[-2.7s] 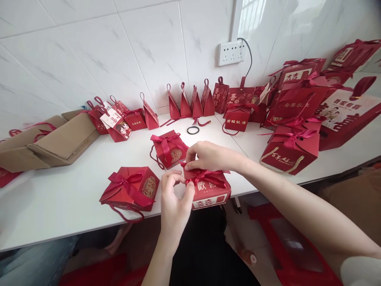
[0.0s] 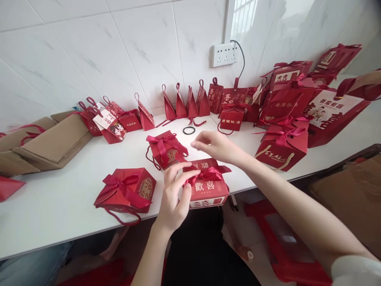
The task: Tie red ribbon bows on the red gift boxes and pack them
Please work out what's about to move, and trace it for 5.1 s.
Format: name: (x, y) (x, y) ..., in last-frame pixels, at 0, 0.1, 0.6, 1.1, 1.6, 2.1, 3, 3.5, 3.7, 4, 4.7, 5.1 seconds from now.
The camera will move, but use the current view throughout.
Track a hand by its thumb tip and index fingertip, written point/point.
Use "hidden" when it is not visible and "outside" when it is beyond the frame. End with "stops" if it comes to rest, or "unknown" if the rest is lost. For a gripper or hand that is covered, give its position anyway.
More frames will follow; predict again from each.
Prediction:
red rectangular gift box with gold characters and ribbon bow: (205, 183) (205, 183) (203, 183) (203, 182) (203, 182) (207, 186) (203, 180) (202, 183) (203, 183) (204, 183) (206, 186) (206, 191)
left hand: (188, 183)/(200, 173) (188, 183)/(195, 170) (184, 175)/(182, 187) (183, 174)/(181, 187) (183, 175)/(182, 186) (188, 175)/(184, 188) (179, 166)/(175, 161) (182, 173)/(180, 171) (180, 172)/(181, 169) (178, 174)/(178, 167) (183, 171)/(182, 170) (188, 172)/(186, 175)
right hand: (193, 148)/(200, 153) (202, 156)/(213, 159) (217, 172)/(227, 185) (218, 164)/(227, 181) (224, 166)/(230, 182) (189, 170)/(194, 171) (230, 176)/(234, 192) (210, 207)/(223, 159) (206, 207)/(226, 167) (204, 204)/(228, 170) (202, 209)/(232, 181) (225, 154)/(232, 175)

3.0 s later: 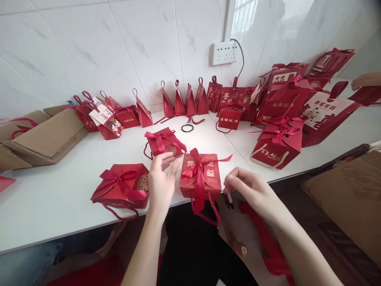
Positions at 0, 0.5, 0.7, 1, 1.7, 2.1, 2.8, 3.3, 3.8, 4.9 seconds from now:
red rectangular gift box with gold characters and ribbon bow: (201, 176) (200, 179) (201, 179) (201, 179) (204, 182) (204, 186) (203, 184) (204, 185) (204, 180) (214, 183)
left hand: (178, 162)/(173, 157) (180, 169)/(178, 168) (178, 168)/(180, 166) (176, 170)/(177, 163) (182, 167)/(181, 166) (186, 168)/(184, 171) (184, 176)/(180, 176) (184, 177)/(182, 175) (178, 173)/(179, 167) (209, 174)/(212, 171)
right hand: (227, 173)/(231, 188) (207, 203)/(221, 155) (204, 202)/(224, 163) (202, 200)/(225, 167) (199, 204)/(230, 177) (223, 151)/(229, 172) (219, 164)/(224, 177) (216, 160)/(222, 173) (191, 204)/(182, 193) (214, 157)/(225, 168)

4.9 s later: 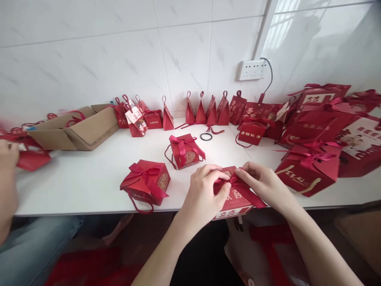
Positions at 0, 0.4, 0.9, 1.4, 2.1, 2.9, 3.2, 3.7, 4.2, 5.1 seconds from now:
red rectangular gift box with gold characters and ribbon bow: (231, 193) (226, 196) (224, 199) (223, 198) (223, 196) (229, 185) (240, 168) (255, 196) (213, 223) outside
left hand: (227, 183)/(230, 181) (229, 187)/(231, 187) (230, 189)/(231, 186) (204, 173)/(201, 175) (199, 178)/(197, 180) (204, 183)/(200, 185) (213, 211)/(209, 218) (223, 172)/(214, 181) (186, 202)/(184, 181) (118, 277)/(124, 248)
right hand: (234, 167)/(244, 180) (237, 170)/(248, 186) (237, 171)/(249, 187) (237, 169)/(249, 186) (242, 178)/(250, 193) (230, 194)/(252, 160) (236, 177)/(271, 148) (245, 192)/(289, 165) (223, 211)/(248, 173) (191, 251)/(188, 198)

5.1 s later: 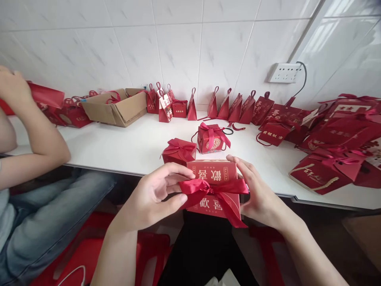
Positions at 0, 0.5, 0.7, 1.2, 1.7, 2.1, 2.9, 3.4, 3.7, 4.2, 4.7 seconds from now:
red rectangular gift box with gold characters and ribbon bow: (213, 188) (210, 190) (212, 191) (221, 193) (237, 180) (242, 178) (239, 179) (236, 175) stops
left hand: (187, 194)/(193, 177) (192, 184)/(193, 188) (198, 183)/(196, 194) (198, 186)/(195, 181) (204, 179)/(201, 181) (215, 183)/(219, 162) (214, 175)/(216, 172) (216, 176)/(212, 164) (221, 170)/(220, 161) (222, 161)/(226, 155) (223, 160)/(223, 161)
right hand: (223, 202)/(234, 158) (223, 206)/(233, 160) (223, 206)/(233, 161) (231, 205)/(247, 166) (234, 192)/(264, 160) (237, 194)/(266, 157) (240, 198)/(243, 171) (255, 210)/(265, 169) (239, 162)/(232, 154) (239, 165)/(229, 159) (232, 166)/(226, 156)

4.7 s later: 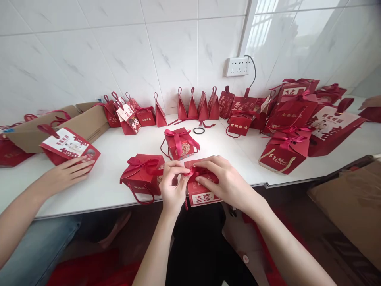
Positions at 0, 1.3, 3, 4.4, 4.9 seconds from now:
red rectangular gift box with gold characters and ribbon bow: (203, 184) (202, 175) hidden outside (362, 216)
left hand: (190, 171)/(190, 172) (186, 169)/(184, 180) (282, 177)/(282, 180) outside outside
right hand: (199, 176)/(192, 167) (219, 152)/(231, 173) unknown

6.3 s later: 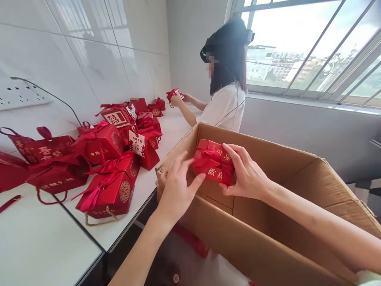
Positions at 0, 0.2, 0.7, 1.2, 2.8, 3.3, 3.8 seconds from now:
red rectangular gift box with gold characters and ribbon bow: (214, 162) (213, 163) (212, 174) (210, 177) hidden hidden hidden
left hand: (199, 173)/(193, 162) (203, 189)/(202, 194) (203, 163)/(193, 159) (198, 191)/(198, 187) unknown
right hand: (222, 181)/(221, 145) (223, 182)/(221, 143) (219, 193)/(218, 152) (216, 195)/(214, 156) unknown

